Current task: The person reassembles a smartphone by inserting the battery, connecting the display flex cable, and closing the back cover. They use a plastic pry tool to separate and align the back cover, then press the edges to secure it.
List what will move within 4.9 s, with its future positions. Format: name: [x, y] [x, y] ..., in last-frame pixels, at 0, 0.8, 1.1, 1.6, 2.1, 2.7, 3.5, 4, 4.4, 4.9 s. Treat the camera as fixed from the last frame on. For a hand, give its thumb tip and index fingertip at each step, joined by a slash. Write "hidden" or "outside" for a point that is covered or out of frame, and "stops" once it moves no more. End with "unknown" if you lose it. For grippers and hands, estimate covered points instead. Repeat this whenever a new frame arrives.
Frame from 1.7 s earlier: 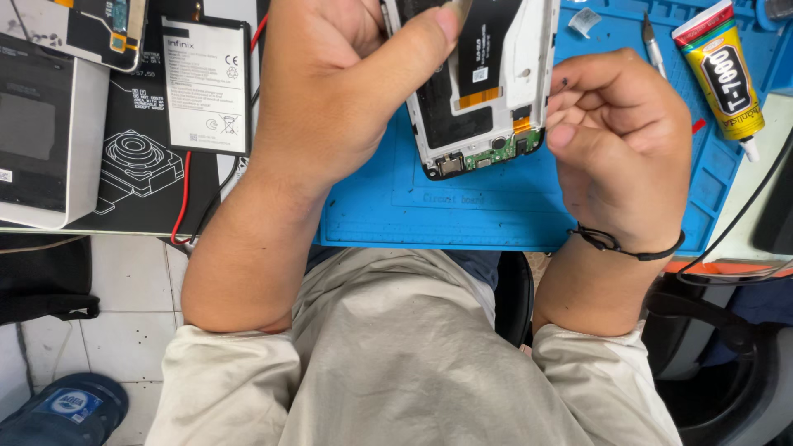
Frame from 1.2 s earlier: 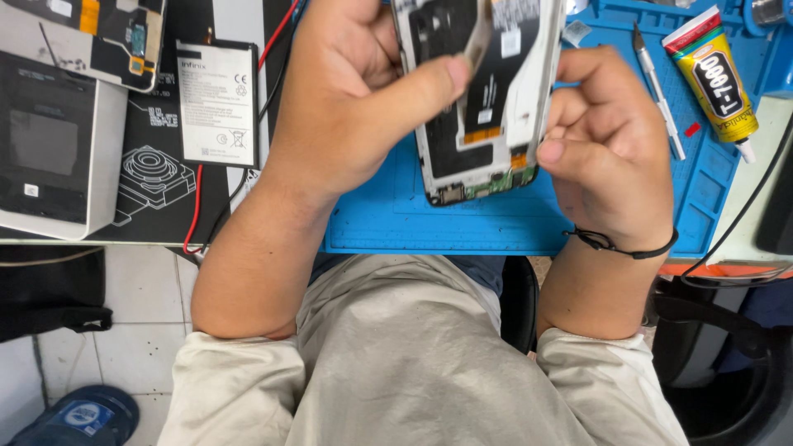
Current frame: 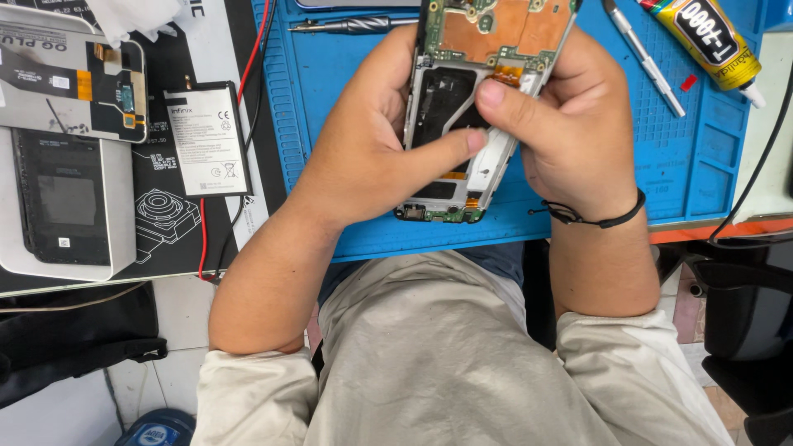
opened smartphone with exposed circuit board: [478, 93] [463, 104] [467, 107] [469, 106] [467, 104] [463, 99] [468, 97] [472, 100] [471, 100] [469, 110]
left hand: [479, 145]/[465, 38] [447, 69]/[455, 81] [451, 73]/[455, 89] [456, 77]/[456, 93] [457, 82]/[464, 73] [477, 120]/[458, 51] [480, 124]/[463, 53] [482, 124]/[466, 77] [479, 114]/[467, 76] [483, 117]/[468, 91]
right hand: [488, 91]/[490, 48] [478, 108]/[476, 56] [487, 107]/[479, 56] [507, 104]/[491, 60] [490, 101]/[487, 51] [491, 114]/[480, 52] [500, 103]/[499, 47] [508, 96]/[503, 51] [505, 85]/[496, 53] [523, 80]/[534, 47]

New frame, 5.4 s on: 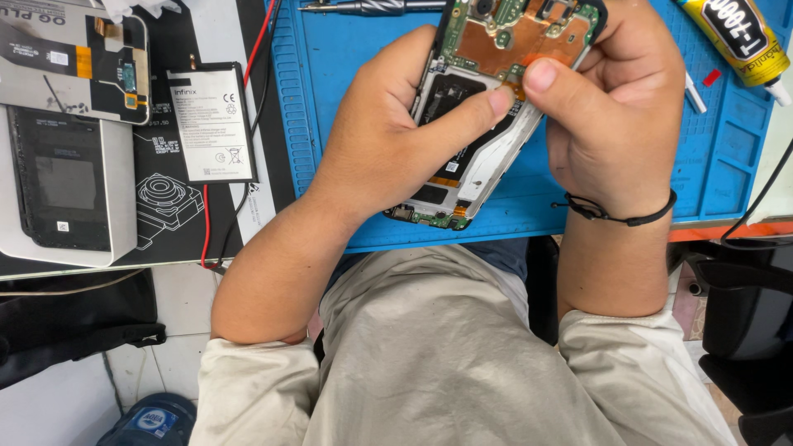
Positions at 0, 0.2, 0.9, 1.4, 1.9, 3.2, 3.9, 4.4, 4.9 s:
opened smartphone with exposed circuit board: [486, 102] [485, 102] [467, 88] [463, 76] [441, 50] [500, 49] [497, 61] [457, 82] [437, 65]
flat grey Infinix battery: [212, 124] [212, 124] [212, 124] [212, 124] [212, 124] [212, 124] [232, 141] [393, 70] [518, 99]
left hand: [506, 104]/[493, 72] [503, 103]/[491, 75] [468, 54]/[464, 38] [465, 51]/[456, 37] [420, 18]/[413, 18] [490, 25]/outside [503, 26]/[485, 2] [474, 30]/[462, 5] [441, 23]/[431, 5]
right hand: [542, 68]/[558, 40] [543, 70]/[556, 43] [531, 90]/[531, 39] [519, 67]/[525, 25] [485, 84]/outside unknown

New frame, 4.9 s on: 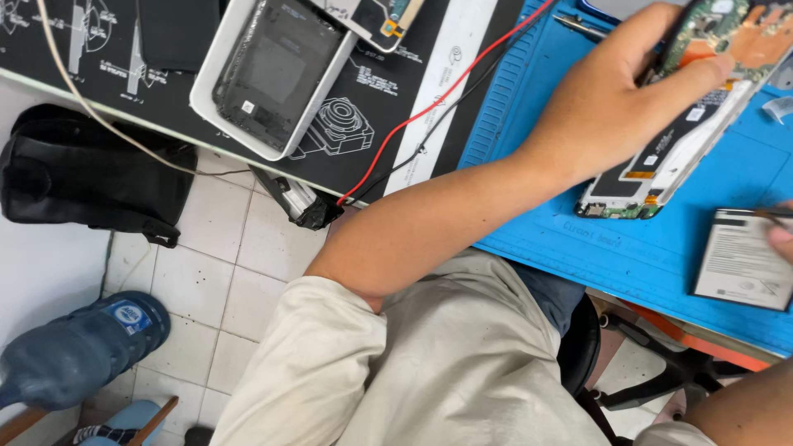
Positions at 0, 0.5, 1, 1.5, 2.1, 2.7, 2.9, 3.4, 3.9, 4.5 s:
opened smartphone with exposed circuit board: [688, 99] [722, 89] [748, 83] [741, 82] [744, 87] [773, 86] [782, 89] [773, 102] [769, 103] [792, 110]
flat grey Infinix battery: [747, 160] [792, 217] [778, 130] [754, 125] [757, 123] [781, 129] [790, 131] [783, 140] [775, 141] [789, 144]
left hand: [732, 63]/[713, 46] [725, 39]/[719, 36] [743, 34]/[735, 19] [746, 39]/[737, 24] [747, 46]/[734, 35] [767, 40]/[759, 21] [783, 41]/[766, 34] [780, 55]/[765, 48] [782, 62]/[768, 59] [779, 67]/[778, 61]

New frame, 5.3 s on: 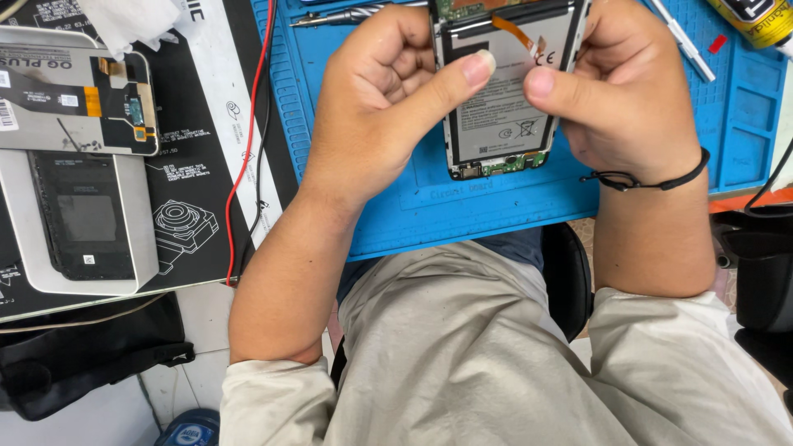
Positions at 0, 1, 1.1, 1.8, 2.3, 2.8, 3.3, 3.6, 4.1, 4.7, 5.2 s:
opened smartphone with exposed circuit board: [506, 50] [523, 55] [525, 56] [528, 70] [530, 70] [515, 73] [498, 97] [498, 98] [519, 80] [495, 42] [510, 50]
flat grey Infinix battery: [503, 92] [513, 108] [515, 109] [517, 117] [514, 119] [502, 121] [481, 142] [481, 143] [504, 130] [493, 90] [520, 82]
left hand: [475, 76]/[454, 61] [492, 87]/[461, 89] [493, 89]/[463, 91] [497, 103]/[458, 101] [498, 103]/[456, 103] [489, 90]/[466, 80] [467, 60]/[468, 57] [471, 60]/[470, 60] [486, 91]/[481, 77] [451, 41]/[447, 47] [461, 69]/[471, 39]
right hand: [536, 79]/[537, 41] [566, 46]/[576, 11] [571, 47]/[577, 12] [582, 62]/[567, 28] [592, 60]/[568, 23] [564, 63]/[548, 33] [559, 64]/[541, 48] [570, 47]/[546, 42] [611, 29]/[584, 16] [529, 84]/[532, 41] [537, 42]/outside

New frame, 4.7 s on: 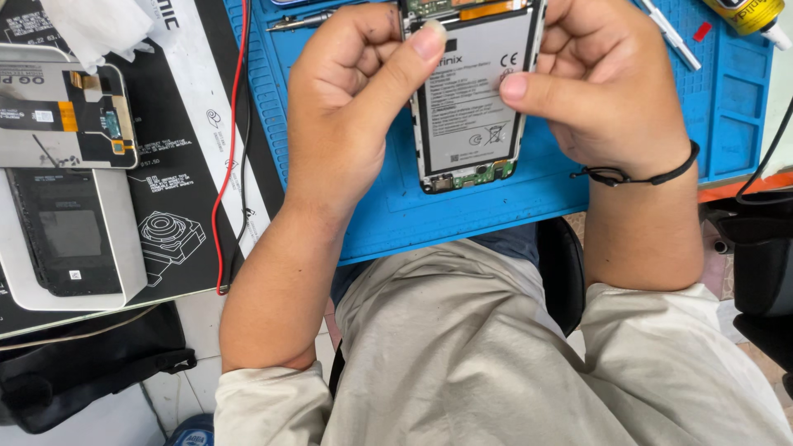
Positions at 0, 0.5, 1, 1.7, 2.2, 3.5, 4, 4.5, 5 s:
opened smartphone with exposed circuit board: [473, 43] [489, 50] [475, 69] [446, 35] [416, 36] [472, 72] [480, 77] [489, 83] [495, 82]
flat grey Infinix battery: [473, 92] [501, 83] [496, 106] [454, 75] [424, 72] [463, 118] [467, 125] [474, 129] [480, 128]
left hand: [427, 44]/[424, 51] [439, 73]/[448, 41] [456, 87]/[434, 23] [413, 35]/[408, 22] [347, 6]/[352, 1] [439, 63]/[434, 44] [448, 76]/[445, 58] [455, 83]/[453, 62] [459, 88]/[456, 65]
right hand: [510, 84]/[512, 40] [517, 40]/outside [494, 65]/[482, 21] [476, 57]/outside [479, 118]/[465, 20] [538, 59]/[517, 42] [539, 67]/[523, 51] [524, 77]/[510, 48] [527, 68]/[508, 42]

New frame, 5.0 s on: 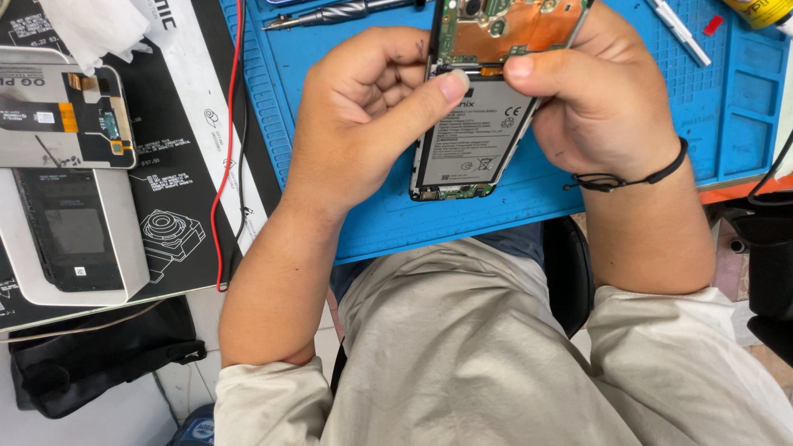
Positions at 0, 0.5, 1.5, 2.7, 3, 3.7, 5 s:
opened smartphone with exposed circuit board: [488, 82] [488, 89] [482, 114] [475, 101] [487, 112] [495, 105] [483, 94]
flat grey Infinix battery: [475, 129] [473, 140] [463, 155] [464, 143] [469, 157] [482, 147] [479, 142]
left hand: [452, 89]/[449, 66] [451, 90]/[449, 68] [458, 91]/[454, 79] [450, 80]/[446, 67] [467, 99]/[458, 81] [461, 94]/[454, 75] [405, 55]/[429, 49]
right hand: [522, 67]/[502, 41] [532, 53]/[513, 33] [536, 57]/[528, 56] [536, 54]/[517, 9] [532, 70]/[532, 41] [556, 52]/[526, 41] [549, 34]/[523, 36]

